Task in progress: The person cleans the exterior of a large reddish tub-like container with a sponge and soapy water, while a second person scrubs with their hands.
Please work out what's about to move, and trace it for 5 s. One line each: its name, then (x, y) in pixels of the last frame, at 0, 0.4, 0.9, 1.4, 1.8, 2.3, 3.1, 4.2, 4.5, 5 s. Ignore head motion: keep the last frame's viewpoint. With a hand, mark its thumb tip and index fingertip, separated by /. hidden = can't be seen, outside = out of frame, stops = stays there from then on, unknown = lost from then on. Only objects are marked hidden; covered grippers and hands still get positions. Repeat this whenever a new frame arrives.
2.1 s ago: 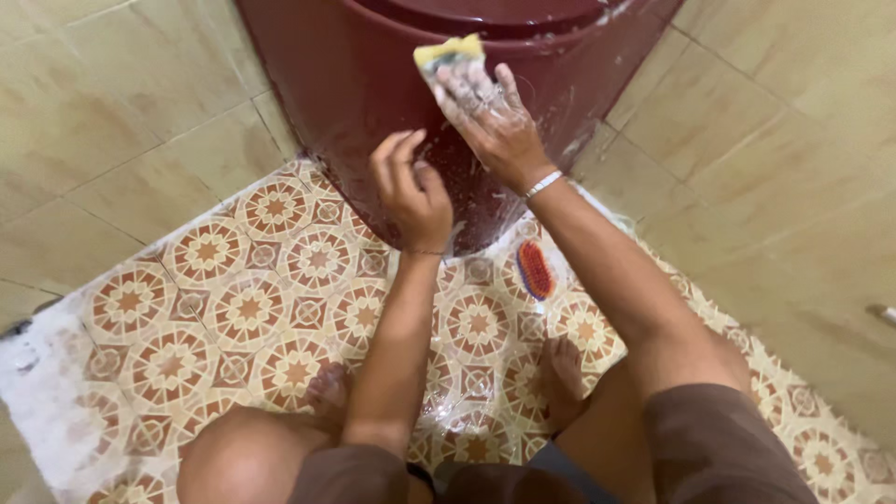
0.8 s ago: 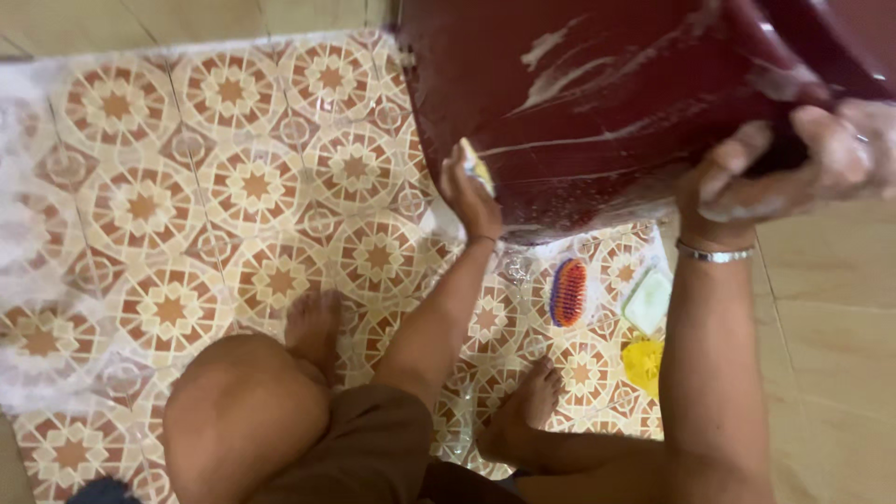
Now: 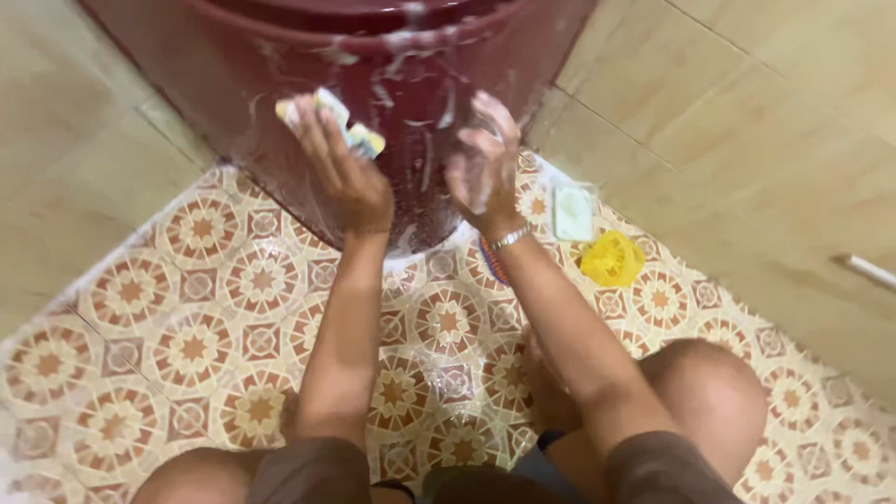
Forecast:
yellow and green sponge: (333, 123) (389, 121) (547, 51) (490, 87) outside outside (486, 33) outside outside outside
left hand: (337, 140)/(321, 108) (395, 140)/(410, 109) (534, 105)/(564, 63) (468, 123)/(523, 101) outside unknown
right hand: (463, 153)/(466, 132) (519, 222)/(536, 198) (493, 236)/(513, 212) (507, 231)/(525, 216) (493, 227)/(513, 208) (511, 211)/(527, 198) (517, 156)/(527, 139) (489, 63)/(489, 53) (465, 57)/(463, 49) (581, 48)/(586, 12)

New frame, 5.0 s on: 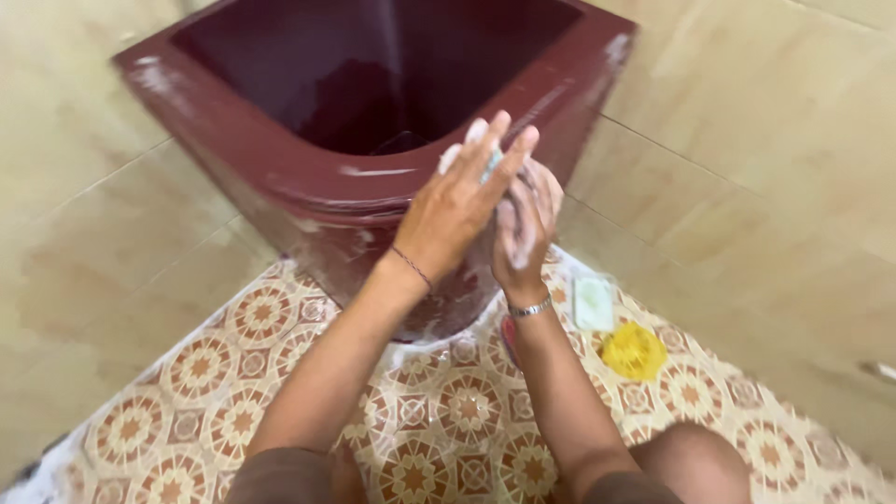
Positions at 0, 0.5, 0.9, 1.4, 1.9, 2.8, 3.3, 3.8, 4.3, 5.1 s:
yellow and green sponge: (483, 157) (477, 155) (578, 56) (542, 125) (529, 172) (425, 198) (311, 178) (430, 186) (361, 194) (341, 215)
left hand: (492, 189)/(524, 131) (468, 157)/(473, 127) (456, 167)/(463, 143) (458, 175)/(466, 153) (365, 237)/(359, 199) (426, 224)/(425, 182) (301, 179)/(301, 167) (425, 202)/(429, 183) (365, 208)/(351, 185) (347, 234)/(332, 214)
right hand: (502, 195)/(506, 169) (484, 173)/(481, 137) (589, 65)/(590, 53) (528, 156)/(553, 121) (517, 195)/(531, 159) (406, 219)/(443, 200) (390, 229)/(436, 189) (467, 229)/(498, 196) (439, 208)/(444, 181) (455, 198)/(451, 184)

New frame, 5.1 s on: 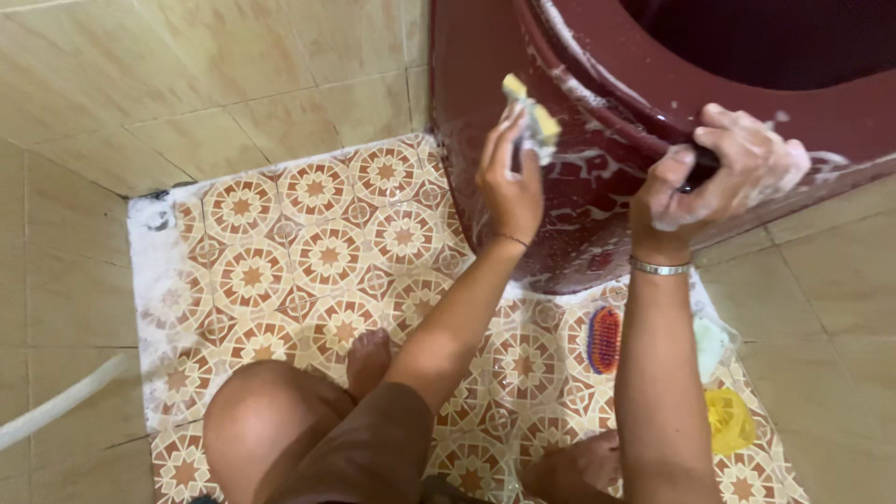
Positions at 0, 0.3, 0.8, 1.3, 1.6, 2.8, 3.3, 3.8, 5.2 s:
yellow and green sponge: (531, 118) (478, 190) (530, 129) (470, 238) (511, 174) (656, 230) (632, 272) (681, 257) (634, 282)
left hand: (524, 141)/(523, 112) (477, 197)/(473, 183) (529, 157)/(519, 129) (475, 245)/(463, 227) (511, 198)/(506, 174) (594, 244)/(628, 263) (620, 250)/(661, 224) (606, 251)/(642, 213) (593, 235)/(629, 211)
right hand: (691, 153)/(698, 135) (674, 157)/(687, 139) (665, 156)/(677, 139) (676, 161)/(694, 138) (667, 162)/(680, 144) (629, 272)/(663, 255) (619, 283)/(647, 276) (669, 270)/(699, 257) (613, 282)/(654, 276)

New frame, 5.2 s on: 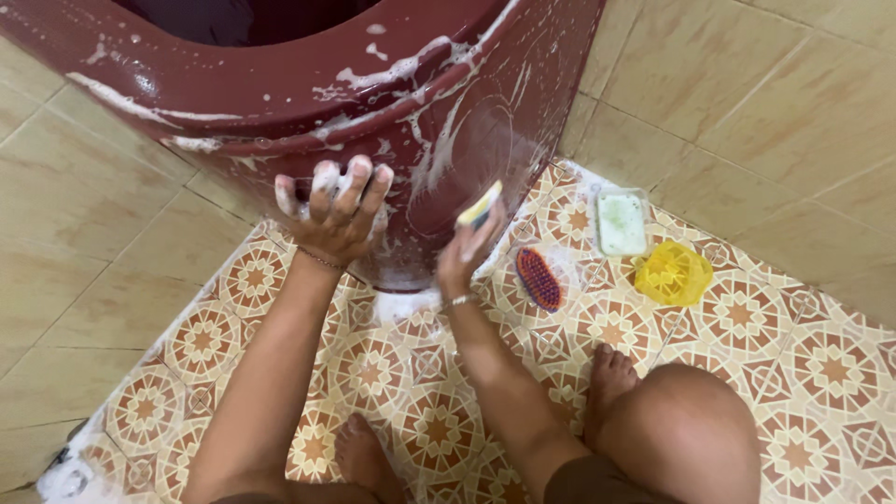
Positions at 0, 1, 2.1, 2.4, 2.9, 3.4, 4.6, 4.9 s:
yellow and green sponge: (480, 209) (463, 157) (451, 193) (432, 133) (430, 140) (437, 117) (512, 147) (492, 137)
left hand: (378, 208)/(384, 167) (375, 204)/(387, 165) (359, 202)/(325, 166) (358, 199)/(332, 161) (308, 191)/(277, 145) (276, 189)/(247, 136) (397, 141)/(384, 108) (393, 139)/(379, 90)
right hand: (465, 221)/(491, 192) (454, 179)/(482, 143) (448, 211)/(473, 171) (424, 167)/(457, 116) (412, 165)/(448, 120) (416, 152)/(465, 98) (502, 160)/(517, 137) (478, 159)/(488, 135)

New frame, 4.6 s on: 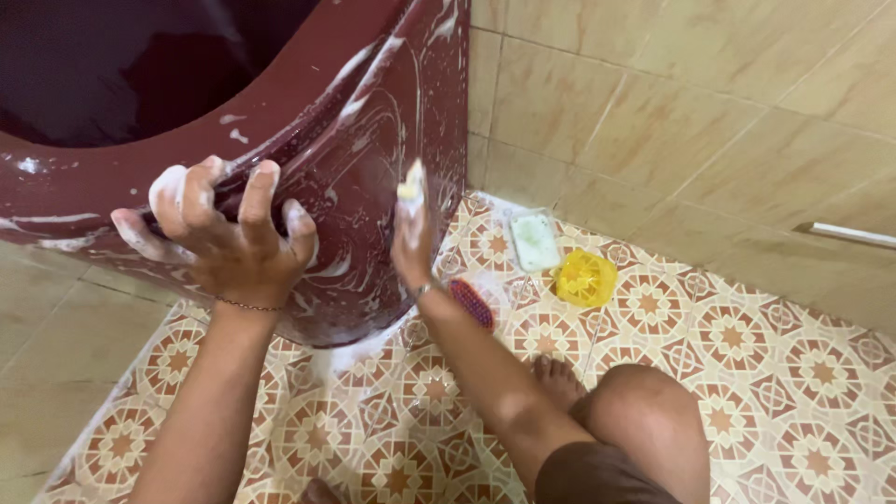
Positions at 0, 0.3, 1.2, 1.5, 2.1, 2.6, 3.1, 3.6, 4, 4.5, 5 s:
yellow and green sponge: (412, 189) (388, 183) outside (287, 132) (35, 207) (57, 205) (125, 256) (165, 286) (190, 282) (326, 229) (407, 212)
left hand: (284, 204)/(265, 175) (280, 202)/(257, 160) (256, 232)/(211, 185) (213, 242)/(175, 195) (14, 282)/outside (43, 232)/(32, 190) unknown
right hand: (404, 202)/(415, 179) (379, 205)/(386, 182) (390, 3)/outside (275, 152)/(276, 102) (83, 239)/outside (110, 256)/(74, 188) (146, 223)/(140, 191) (162, 213)/(143, 189) (264, 244)/(217, 215) (432, 210)/(435, 180) (484, 263)/(497, 233)

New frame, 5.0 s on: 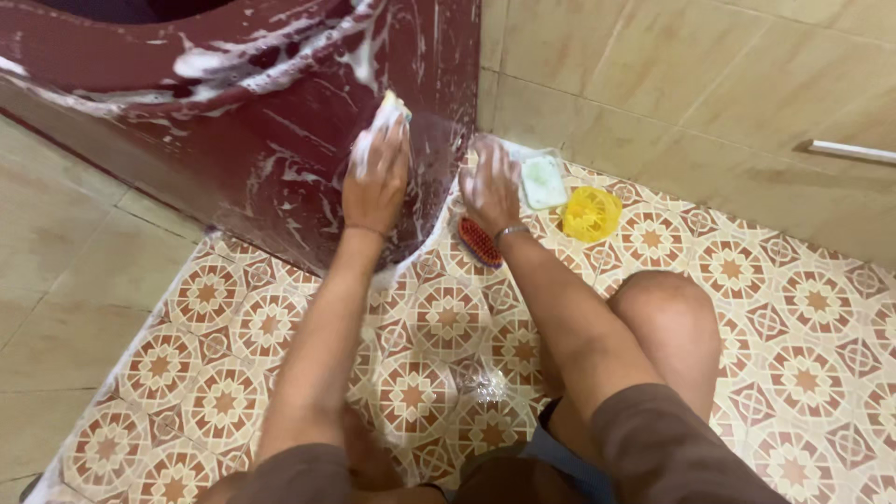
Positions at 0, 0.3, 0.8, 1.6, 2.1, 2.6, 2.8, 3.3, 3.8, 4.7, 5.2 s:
yellow and green sponge: (388, 118) (399, 153) (438, 133) (378, 195) (307, 247) (176, 143) (227, 232) (189, 201) (65, 156) (173, 92) (406, 6)
left hand: (394, 162)/(400, 125) (397, 201)/(407, 168) (438, 175)/(444, 145) (377, 224)/(382, 207) (334, 239)/(299, 243) (253, 164)/(189, 152) (263, 229)/(231, 227) (225, 215)/(193, 205) (102, 158)/(57, 150) (274, 131)/(200, 88) (421, 74)/(422, 26)
right hand: (465, 175)/(477, 145) (496, 172)/(509, 144) (478, 221)/(492, 202) (465, 217)/(475, 196) (374, 196)/(373, 168) (212, 125)/(186, 81) (204, 133)/(195, 90) (243, 118)/(241, 72) (226, 140)/(232, 114) (349, 150)/(363, 111) (472, 152)/(482, 138)

